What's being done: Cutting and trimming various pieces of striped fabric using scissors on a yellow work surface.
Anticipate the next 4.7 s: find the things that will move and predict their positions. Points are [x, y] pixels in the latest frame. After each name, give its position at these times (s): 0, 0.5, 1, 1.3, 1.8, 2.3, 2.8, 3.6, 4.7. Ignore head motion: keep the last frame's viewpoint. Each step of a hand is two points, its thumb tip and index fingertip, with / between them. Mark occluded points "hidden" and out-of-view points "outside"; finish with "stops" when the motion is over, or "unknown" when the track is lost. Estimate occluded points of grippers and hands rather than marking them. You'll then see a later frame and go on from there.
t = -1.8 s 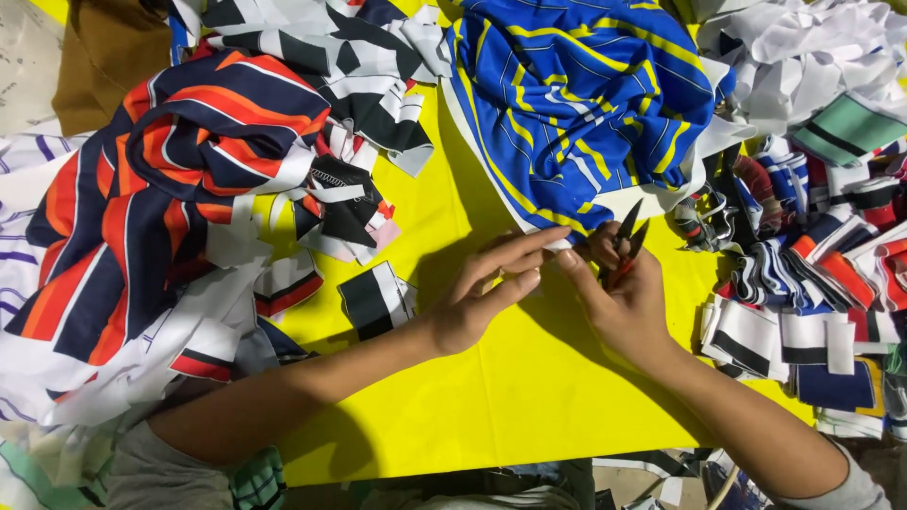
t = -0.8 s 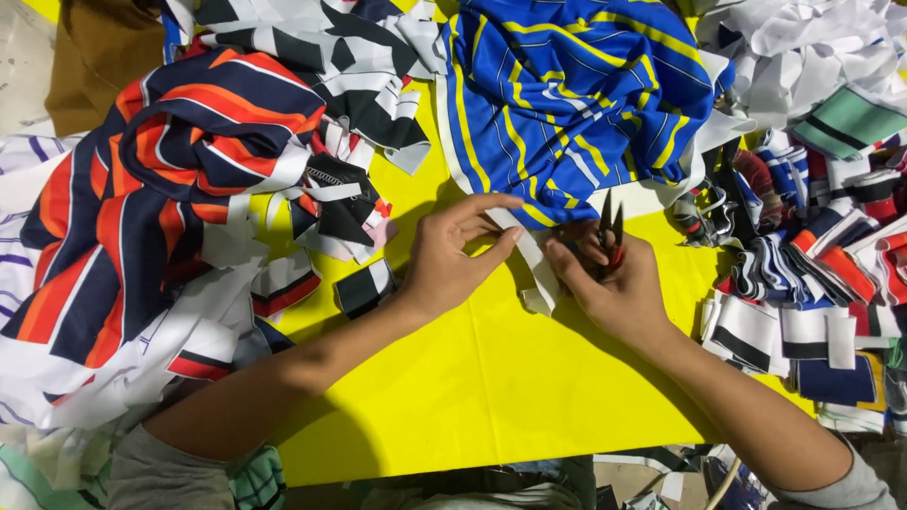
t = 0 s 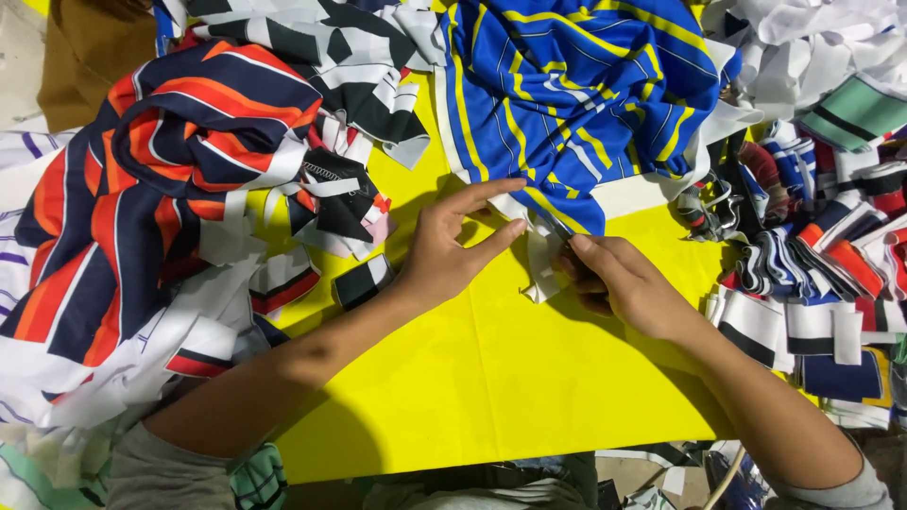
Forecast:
red-handled thread snips: [567, 239] [561, 248] [620, 239] [597, 231] [646, 234] [647, 245] [625, 255] [559, 264] [556, 264]
left hand: [523, 228]/[523, 179] [524, 231]/[526, 178] [517, 215]/[511, 168] [513, 218]/[514, 176] [530, 258]/[536, 232] [524, 230]/[542, 188] [526, 231]/[550, 202] [510, 214]/[536, 196] [511, 218]/[538, 196]
right hand: [576, 235]/[574, 288] [567, 245]/[576, 297] [570, 247]/[593, 263] [558, 253]/[580, 223] [566, 239]/[620, 262] [573, 244]/[623, 266] [555, 258]/[615, 273] [569, 242]/[570, 303] [562, 245]/[576, 299]

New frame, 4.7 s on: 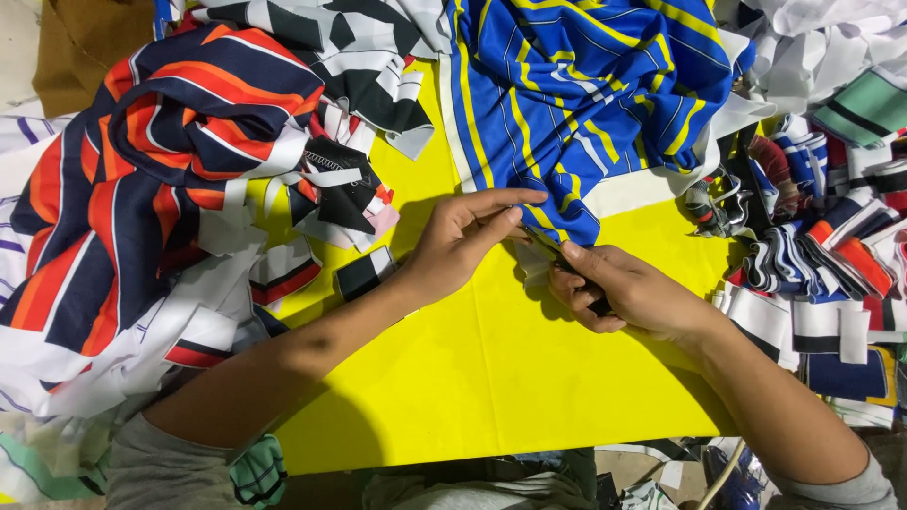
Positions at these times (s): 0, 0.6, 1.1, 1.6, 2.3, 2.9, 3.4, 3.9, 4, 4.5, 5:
red-handled thread snips: [561, 259] [561, 259] [560, 260] [559, 259] [559, 257] [560, 256] [561, 256] [564, 253] [564, 254] [613, 245] [616, 242]
left hand: [516, 212]/[545, 190] [517, 211]/[542, 186] [517, 212]/[544, 188] [516, 209]/[543, 187] [513, 208]/[540, 186] [515, 209]/[540, 184] [516, 209]/[544, 185] [528, 229]/[543, 189] [528, 228]/[543, 190] [536, 242]/[540, 218] [541, 245]/[533, 240]
right hand: [568, 240]/[581, 295] [569, 243]/[582, 298] [568, 244]/[583, 301] [565, 243]/[580, 300] [569, 241]/[583, 299] [568, 239]/[581, 298] [570, 239]/[586, 299] [576, 236]/[592, 297] [575, 236]/[589, 297] [550, 267]/[571, 237] [576, 230]/[574, 221]

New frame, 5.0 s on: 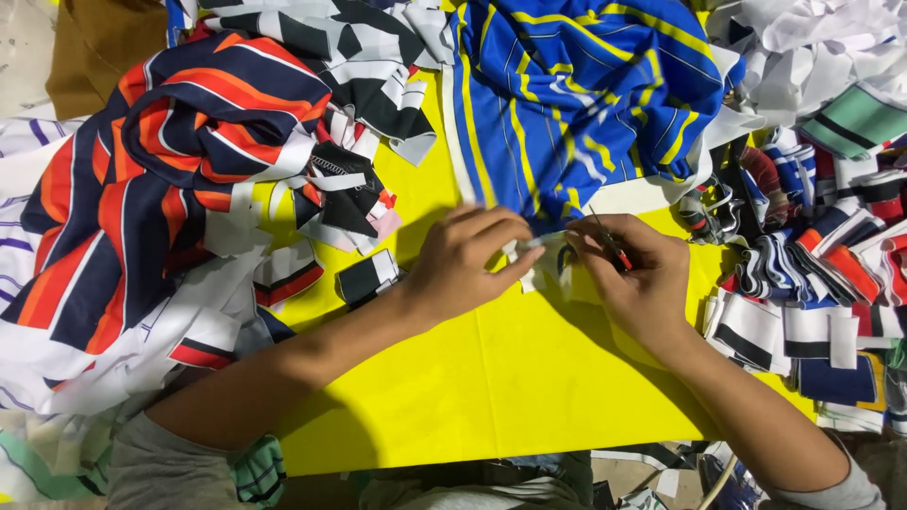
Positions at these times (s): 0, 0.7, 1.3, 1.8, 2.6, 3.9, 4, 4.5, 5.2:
blue fabric with yellow stripes: [587, 102] [583, 114] [572, 116] [569, 115] stops
red-handled thread snips: [612, 246] [597, 252] [605, 235] [600, 240] [604, 237] [553, 240] stops
left hand: [539, 250]/[532, 244] [535, 267]/[548, 238] [534, 242]/[512, 241] [540, 229]/[542, 239] [524, 236]/[542, 243] [526, 235]/[523, 215] [525, 234]/[522, 214] [528, 237]/[524, 219] [527, 236]/[519, 224]
right hand: [573, 235]/[571, 226] [544, 268]/[556, 240] [551, 251]/[570, 228] [542, 254]/[566, 229] [553, 247]/[573, 236] [556, 252]/[546, 222] [555, 255]/[544, 227] stops

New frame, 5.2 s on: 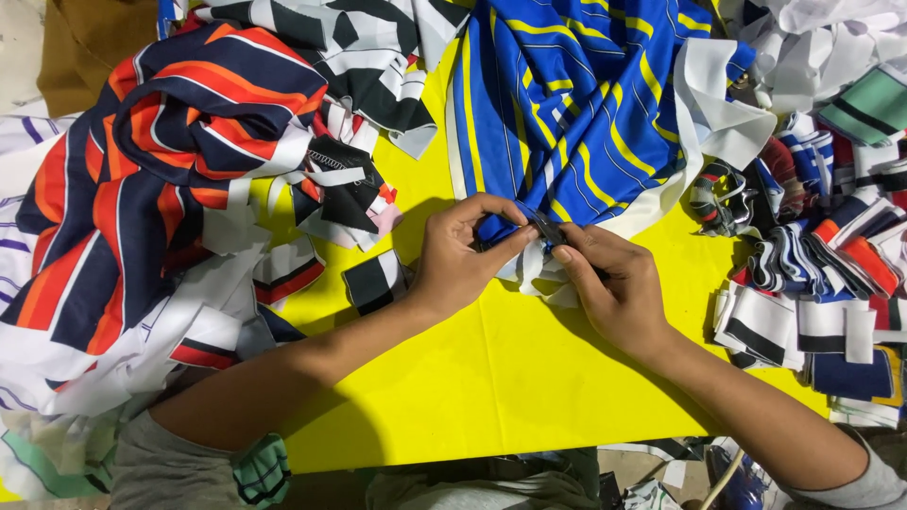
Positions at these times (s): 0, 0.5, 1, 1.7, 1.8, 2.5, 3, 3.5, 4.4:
left hand: [532, 232]/[524, 219] [536, 230]/[523, 220] [528, 229]/[500, 187] [535, 231]/[538, 208] [539, 234]/[533, 199] [530, 230]/[507, 193] [530, 231]/[512, 194] stops

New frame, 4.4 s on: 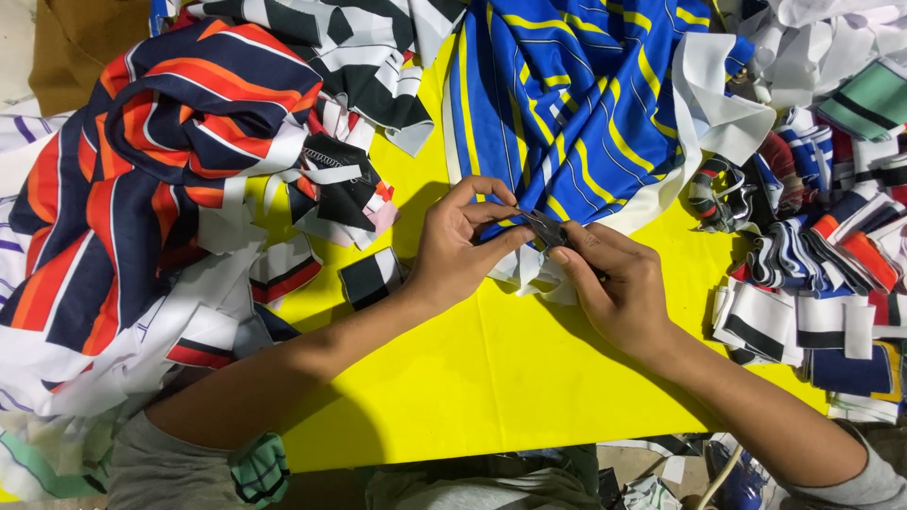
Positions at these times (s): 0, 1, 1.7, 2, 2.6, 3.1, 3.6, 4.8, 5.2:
blue fabric with yellow stripes: [567, 105] [568, 105] [565, 105] [566, 105] [567, 105] [566, 106] [567, 108] [570, 140] [569, 120]
red-handled thread snips: [551, 232] [550, 233] [549, 232] [549, 233] [551, 233] [593, 243] [630, 219] [640, 215] [679, 223]
left hand: [528, 234]/[510, 198] [532, 239]/[514, 203] [532, 239]/[518, 205] [532, 237]/[518, 204] [536, 240]/[520, 208] [540, 234]/[529, 204] [559, 267]/[541, 232] [525, 224]/[523, 148] [524, 247]/[534, 167]
right hand: [556, 250]/[548, 222] [556, 254]/[548, 224] [554, 252]/[550, 223] [555, 251]/[550, 224] [557, 250]/[549, 224] [553, 248]/[560, 245] [585, 227]/[583, 239] [623, 205]/[601, 189] [690, 199]/[672, 191]

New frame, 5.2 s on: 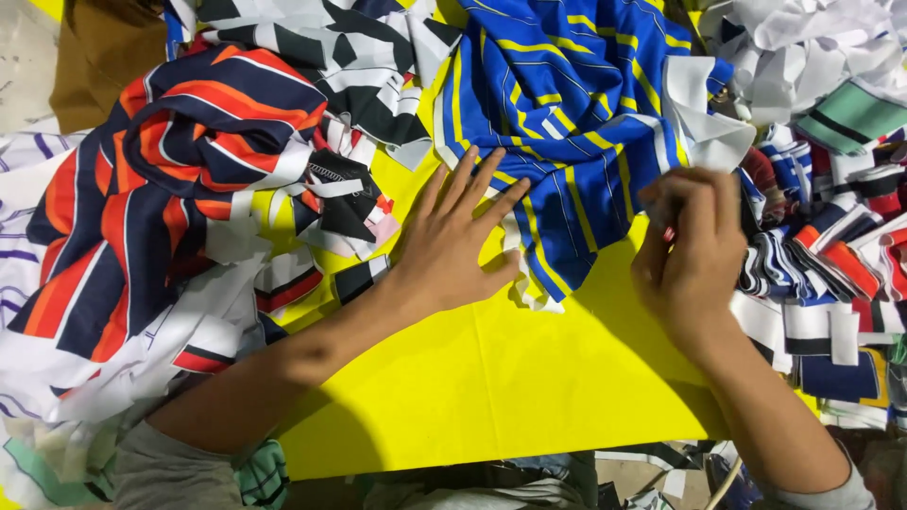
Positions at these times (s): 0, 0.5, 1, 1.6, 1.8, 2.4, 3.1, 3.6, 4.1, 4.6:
blue fabric with yellow stripes: [561, 135] [565, 111] [567, 110] [575, 106] [593, 117] [589, 116] [591, 114] [590, 108] [576, 57] [567, 70]
red-handled thread snips: [666, 231] [605, 228] [618, 230] [503, 297] [531, 206] [512, 355] [497, 265] [505, 261] [675, 132] [691, 152]
left hand: [520, 256]/[529, 179] [527, 271]/[500, 249] [513, 191]/[519, 182] [650, 27]/[651, 59] [602, 3]/[626, 31] outside outside outside [595, 138]/[588, 99] [559, 156]/[558, 203]
right hand: [676, 208]/[659, 201] [584, 233]/[586, 208] [594, 227]/[594, 211] [452, 300]/[447, 302] [499, 230]/[492, 224] [503, 376]/[471, 344] [473, 335]/[484, 275] [463, 341]/[506, 279] [639, 134]/[639, 154] [619, 152]/[660, 175]

